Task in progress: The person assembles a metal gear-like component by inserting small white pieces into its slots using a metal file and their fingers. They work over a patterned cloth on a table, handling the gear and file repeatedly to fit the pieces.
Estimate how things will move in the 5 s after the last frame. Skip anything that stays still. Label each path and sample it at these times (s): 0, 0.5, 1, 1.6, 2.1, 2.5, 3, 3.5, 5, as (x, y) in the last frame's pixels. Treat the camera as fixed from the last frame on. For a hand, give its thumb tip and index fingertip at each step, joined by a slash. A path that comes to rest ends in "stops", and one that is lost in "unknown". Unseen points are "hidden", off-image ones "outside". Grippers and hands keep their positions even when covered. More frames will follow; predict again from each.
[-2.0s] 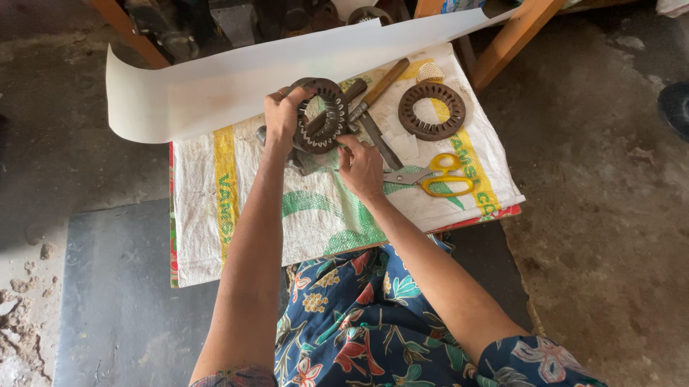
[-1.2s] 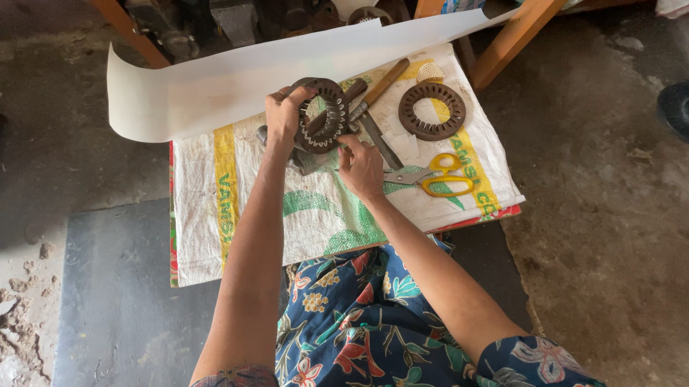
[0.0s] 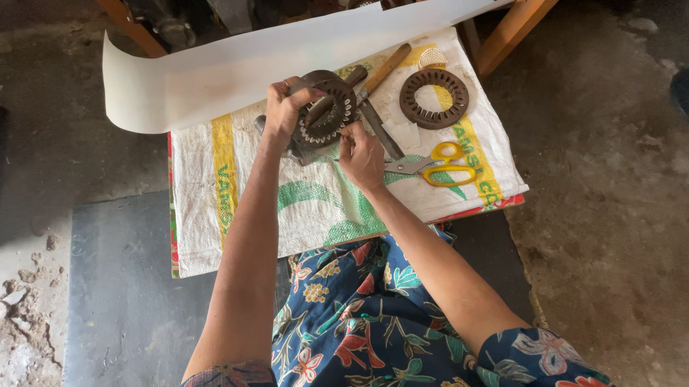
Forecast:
left hand: (313, 98)/(317, 92) (313, 96)/(310, 96) (316, 99)/(315, 94) (318, 102)/(316, 93) (318, 102)/(316, 94) (316, 102)/(316, 95) (319, 104)/(317, 92) (320, 116)/(317, 99) (309, 145)/(307, 124)
right hand: (345, 138)/(345, 136) (335, 141)/(336, 138) (335, 138)/(331, 136) (337, 139)/(335, 136) (331, 138)/(332, 141) (331, 138)/(331, 139) (333, 139)/(336, 142) (344, 132)/(344, 132) (338, 140)/(336, 136)

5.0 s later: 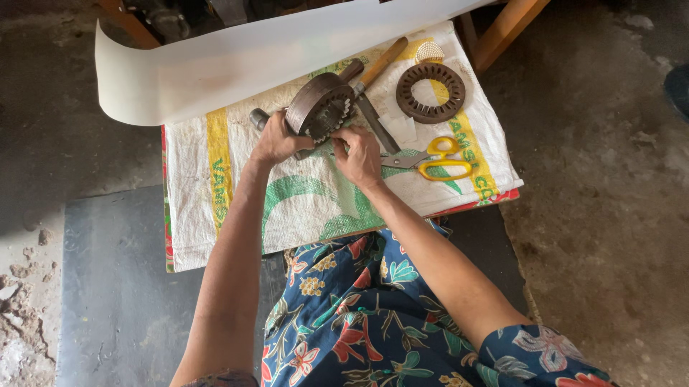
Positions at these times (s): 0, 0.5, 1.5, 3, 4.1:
left hand: (306, 143)/(305, 122) (309, 146)/(304, 117) (311, 147)/(309, 116) (340, 97)/(322, 110) (378, 93)/(331, 94)
right hand: (335, 139)/(333, 135) (337, 139)/(336, 137) (335, 139)/(336, 138) (386, 135)/(385, 125) (386, 135)/(385, 128)

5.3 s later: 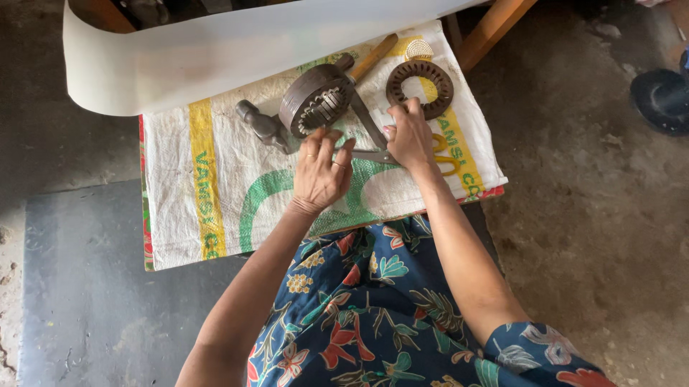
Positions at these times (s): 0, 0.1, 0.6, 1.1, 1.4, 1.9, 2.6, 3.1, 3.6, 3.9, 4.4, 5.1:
small white insulation piece: hidden hidden (384, 126) (367, 131) (361, 128) (358, 130) (353, 132) (353, 137) stops
left hand: (346, 159)/(351, 136) (354, 163)/(349, 138) (367, 167)/(346, 155) (374, 145)/(354, 139) (355, 135)/(354, 128) (352, 135)/(351, 134) (348, 131)/(352, 133) (347, 139)/(350, 139) (354, 138)/(354, 139) stops
right hand: (392, 127)/(392, 112) (392, 128)/(393, 113) (388, 120)/(390, 117) (368, 123)/(370, 119) (364, 132)/(364, 127) (361, 132)/(363, 131) (358, 136)/(356, 135) stops

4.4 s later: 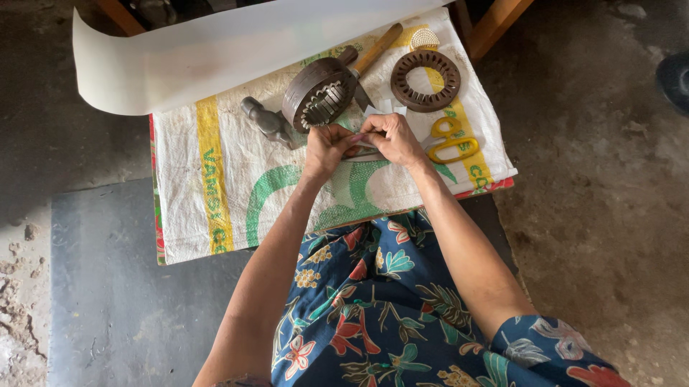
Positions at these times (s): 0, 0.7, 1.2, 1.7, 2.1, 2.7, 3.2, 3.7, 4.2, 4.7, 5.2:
left hand: (358, 137)/(355, 140) (359, 138)/(355, 140) (356, 137)/(353, 140) (352, 136)/(348, 139) (357, 140)/(355, 140) (354, 132)/(352, 134) (350, 133)/(354, 128) (352, 135)/(355, 130) (358, 132)/(355, 134) (352, 129)/(348, 134) (351, 125)/(346, 132)

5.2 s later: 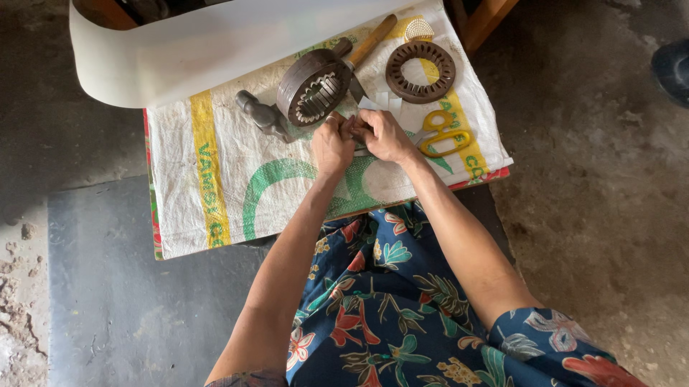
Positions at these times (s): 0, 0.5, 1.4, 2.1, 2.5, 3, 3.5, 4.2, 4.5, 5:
flat ruler-like metal file: (357, 92) (357, 92) (367, 108) (377, 116) (396, 94) (388, 100) (388, 99) (377, 98) (367, 97) (363, 96)
left hand: (349, 119)/(343, 127) (350, 124)/(348, 127) (348, 142)/(346, 124) (351, 137)/(349, 130) (349, 133)/(350, 132) (362, 163)/(356, 150) (367, 163)/(364, 145) stops
right hand: (358, 129)/(357, 127) (367, 165)/(365, 154) (385, 128)/(386, 120) (387, 130)/(384, 121) (379, 125)/(380, 116) (371, 128)/(374, 114) (372, 127)/(374, 115) (364, 134)/(379, 124) (359, 133)/(372, 122) (360, 129)/(371, 121)

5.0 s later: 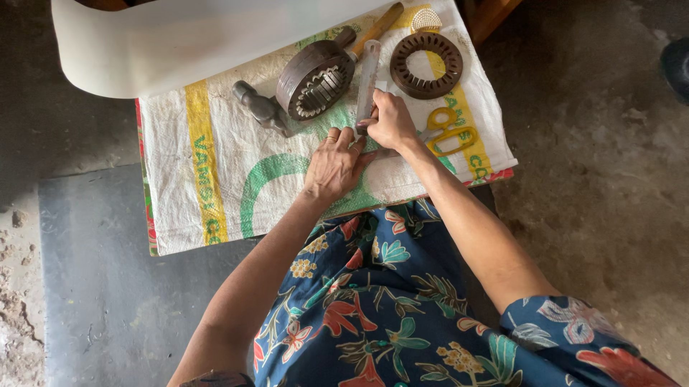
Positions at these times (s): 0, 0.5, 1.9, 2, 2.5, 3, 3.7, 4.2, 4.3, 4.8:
flat ruler-like metal file: (367, 86) (369, 86) (379, 82) (391, 81) (381, 105) (384, 99) (373, 112) (368, 122) stops
left hand: (373, 158)/(363, 141) (374, 159)/(362, 140) (373, 157)/(361, 141) (364, 149)/(356, 135) (348, 149)/(341, 99) (354, 140)/(339, 106) (356, 145)/(338, 94) (351, 142)/(331, 95) (348, 144)/(330, 98) (344, 141)/(335, 102)
right hand: (362, 121)/(374, 112) (363, 120)/(375, 111) (362, 115)/(372, 108) (370, 109)/(374, 100) (368, 126)/(370, 125) (367, 123)/(364, 120) (372, 126)/(360, 124) (375, 125)/(362, 123) (375, 127)/(362, 124) (374, 128)/(363, 129)

